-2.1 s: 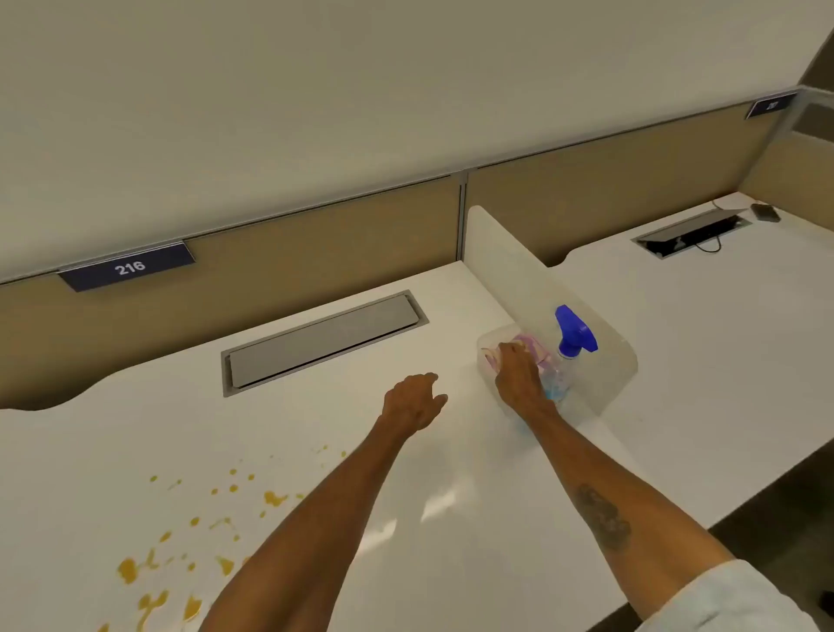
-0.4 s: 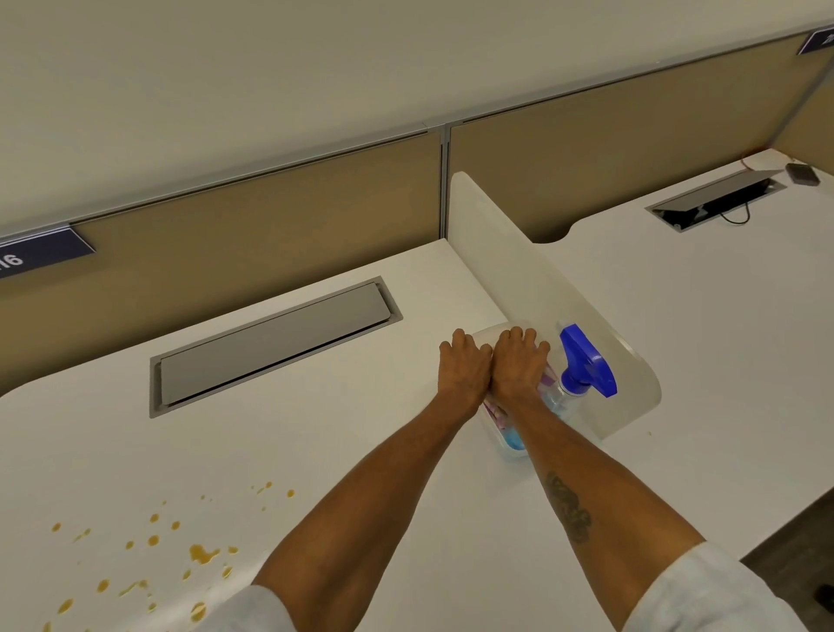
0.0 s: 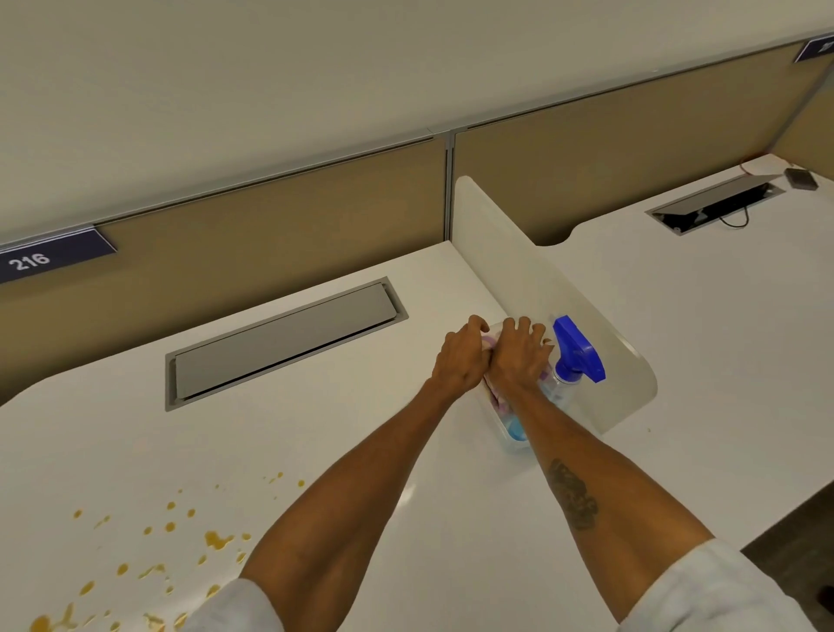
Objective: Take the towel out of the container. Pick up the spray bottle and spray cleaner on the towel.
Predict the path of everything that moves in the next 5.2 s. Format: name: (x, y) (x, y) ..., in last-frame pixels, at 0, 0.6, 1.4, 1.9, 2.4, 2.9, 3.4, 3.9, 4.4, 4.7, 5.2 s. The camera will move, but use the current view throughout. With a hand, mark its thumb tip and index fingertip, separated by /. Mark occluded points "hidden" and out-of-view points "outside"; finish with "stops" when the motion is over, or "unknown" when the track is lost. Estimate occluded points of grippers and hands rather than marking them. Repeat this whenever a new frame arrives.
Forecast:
purple and yellow striped towel: (502, 365) (445, 341) (138, 534) (31, 577) (171, 536) (258, 439) (203, 412) (69, 424) outside outside outside
blue spray bottle: (553, 388) (553, 388) (553, 388) (553, 388) (553, 388) (549, 391) (550, 394) (439, 383) (105, 575) outside outside
left hand: (487, 338)/(484, 327) (435, 281)/(433, 249) outside/(80, 378) outside (154, 451)/(185, 447) (234, 375)/(257, 371) (175, 345)/(195, 339) (7, 346)/(46, 338) outside outside outside
right hand: (492, 346)/(512, 326) (457, 294)/(457, 290) (106, 457)/(157, 414) (61, 505)/(118, 442) (412, 438)/(433, 418) (534, 376)/(581, 359) (546, 367)/(574, 363) (380, 315)/(419, 296) outside outside outside

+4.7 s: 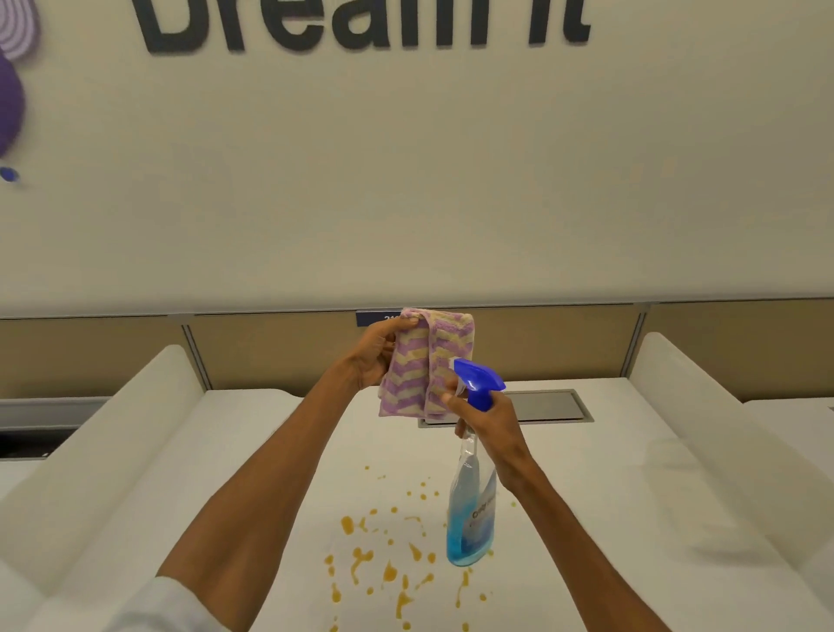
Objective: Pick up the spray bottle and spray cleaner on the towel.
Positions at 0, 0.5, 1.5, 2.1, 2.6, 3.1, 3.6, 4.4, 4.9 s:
purple and yellow striped towel: (426, 362) (407, 371) (410, 379) (416, 377) (405, 376) (415, 369) (418, 340) (423, 330) (426, 321)
blue spray bottle: (473, 476) (454, 470) (457, 466) (458, 463) (459, 463) (457, 453) (458, 445) (468, 470) (487, 445)
left hand: (420, 325)/(429, 338) (404, 331)/(412, 337) (414, 340)/(414, 337) (412, 337)/(413, 336) (413, 337)/(411, 336) (412, 326)/(411, 322) (407, 299)/(407, 294) (409, 288)/(410, 283) (412, 277)/(413, 274)
right hand: (447, 396)/(456, 392) (428, 397)/(439, 393) (429, 398)/(444, 392) (431, 396)/(448, 388) (432, 396)/(449, 394) (435, 386)/(453, 384) (435, 384)/(450, 383) (432, 416)/(446, 413) (448, 376)/(463, 380)

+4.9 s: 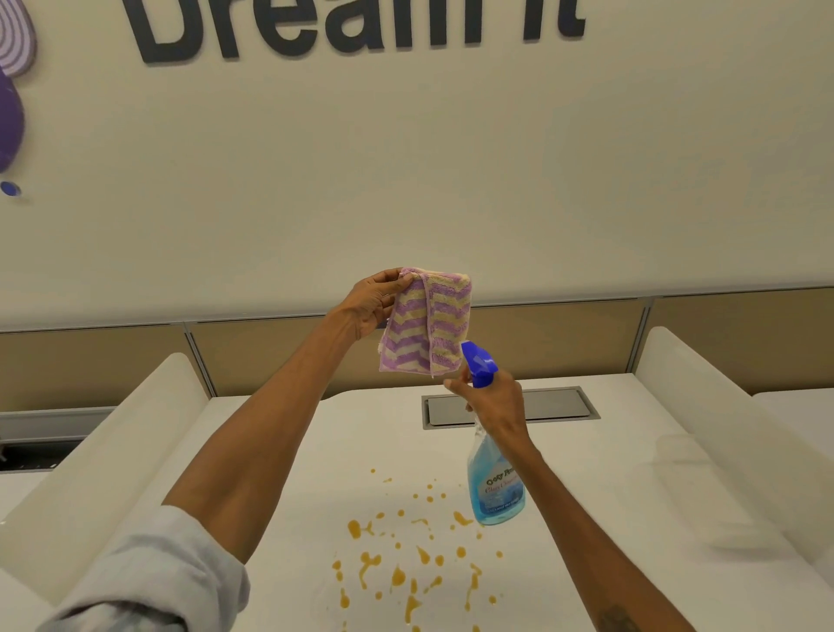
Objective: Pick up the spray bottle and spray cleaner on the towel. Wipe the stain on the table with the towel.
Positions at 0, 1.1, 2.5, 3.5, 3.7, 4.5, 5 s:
purple and yellow striped towel: (426, 322) (412, 315) (598, 440) (630, 496) (626, 496) (522, 472) (457, 484)
blue spray bottle: (491, 446) (488, 411) (744, 500) (783, 526) stops
left hand: (411, 279)/(411, 275) (396, 271)/(397, 268) (597, 401)/(597, 399) (631, 470)/(634, 464) (628, 469)/(632, 464) (513, 424)/(516, 422) (427, 429)/(443, 444)
right hand: (450, 377)/(465, 380) (458, 353)/(470, 354) (740, 448)/(747, 434) (768, 477)/(817, 473) (786, 483)/outside (561, 467)/(554, 452) (490, 456)/(475, 455)

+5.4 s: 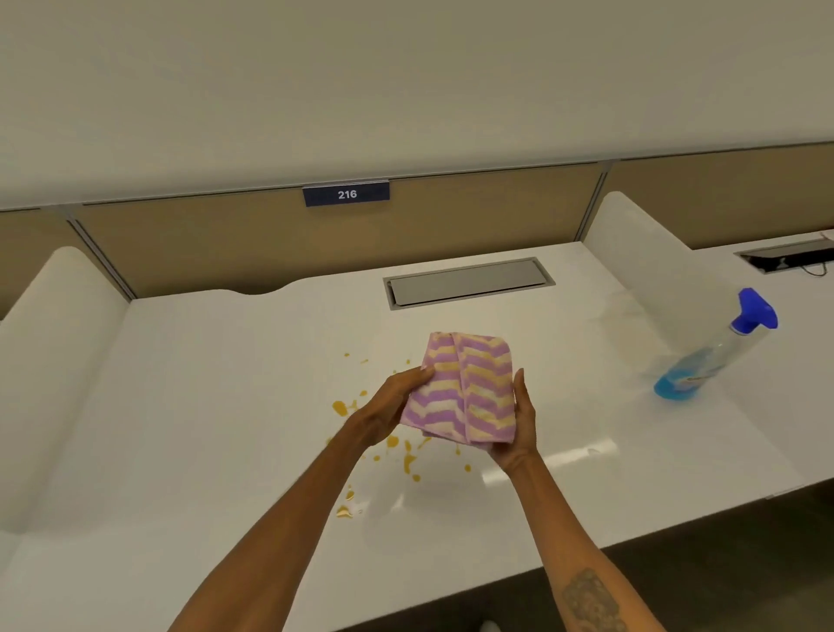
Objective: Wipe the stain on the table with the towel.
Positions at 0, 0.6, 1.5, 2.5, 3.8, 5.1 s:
purple and yellow striped towel: (464, 388) (508, 419) (526, 433) (473, 397) (468, 370) (366, 396)
left hand: (437, 373)/(445, 380) (392, 401)/(403, 408) (320, 431)/(307, 409) (314, 434)/(301, 411) (310, 435)/(297, 411) (290, 410)/(283, 388)
right hand: (510, 375)/(471, 373) (537, 397)/(517, 397) (495, 419)/(510, 399) (446, 403)/(445, 375) (434, 362)/(443, 347) (347, 410)/(335, 389)

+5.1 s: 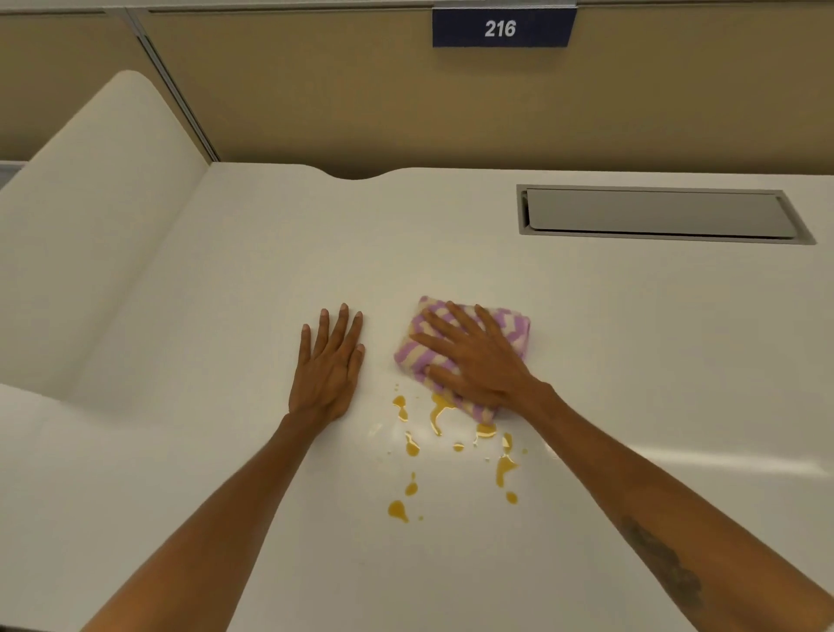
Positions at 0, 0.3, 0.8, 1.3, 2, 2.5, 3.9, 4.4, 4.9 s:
purple and yellow striped towel: (463, 353) (506, 318) (470, 404) (432, 412) (424, 482) (510, 447) (805, 524) (674, 511) (765, 417)
left hand: (356, 346)/(355, 313) (354, 345)/(353, 311) (351, 348)/(349, 314) (355, 373)/(353, 338) (352, 433)/(350, 391) (352, 444)/(350, 402) (378, 466)/(357, 428) (379, 462)/(359, 425) (382, 446)/(366, 409)
right hand: (431, 367)/(421, 332) (463, 317)/(463, 285) (446, 427)/(428, 387) (397, 439)/(385, 398) (386, 510)/(372, 466) (464, 471)/(445, 428) (741, 512)/(733, 458) (629, 515)/(622, 464) (707, 400)/(710, 374)

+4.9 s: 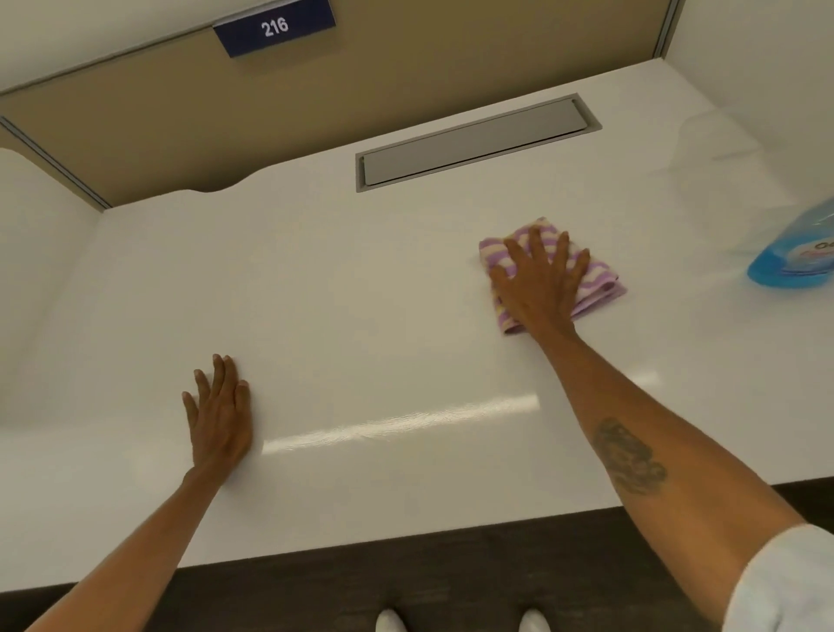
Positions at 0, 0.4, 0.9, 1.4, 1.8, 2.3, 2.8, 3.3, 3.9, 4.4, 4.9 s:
purple and yellow striped towel: (547, 275) (543, 331) (472, 241) (510, 232) (354, 242) (366, 224) (329, 304) (304, 312) (354, 312) (268, 355) (356, 420)
left hand: (238, 386)/(225, 361) (242, 372)/(231, 348) (237, 335)/(232, 312) (232, 333)/(228, 309) (233, 333)/(230, 309) (231, 332)/(227, 307) (231, 340)/(227, 314) (219, 360)/(217, 331) (206, 395)/(208, 363) (207, 404)/(217, 375) (225, 436)/(235, 405)
right hand: (494, 274)/(506, 256) (497, 325)/(510, 291) (434, 242)/(443, 225) (460, 227)/(474, 211) (320, 258)/(327, 248) (326, 232)/(335, 220) (308, 322)/(299, 299) (263, 334)/(274, 314) (315, 325)/(318, 299) (233, 382)/(233, 353) (335, 452)/(311, 425)

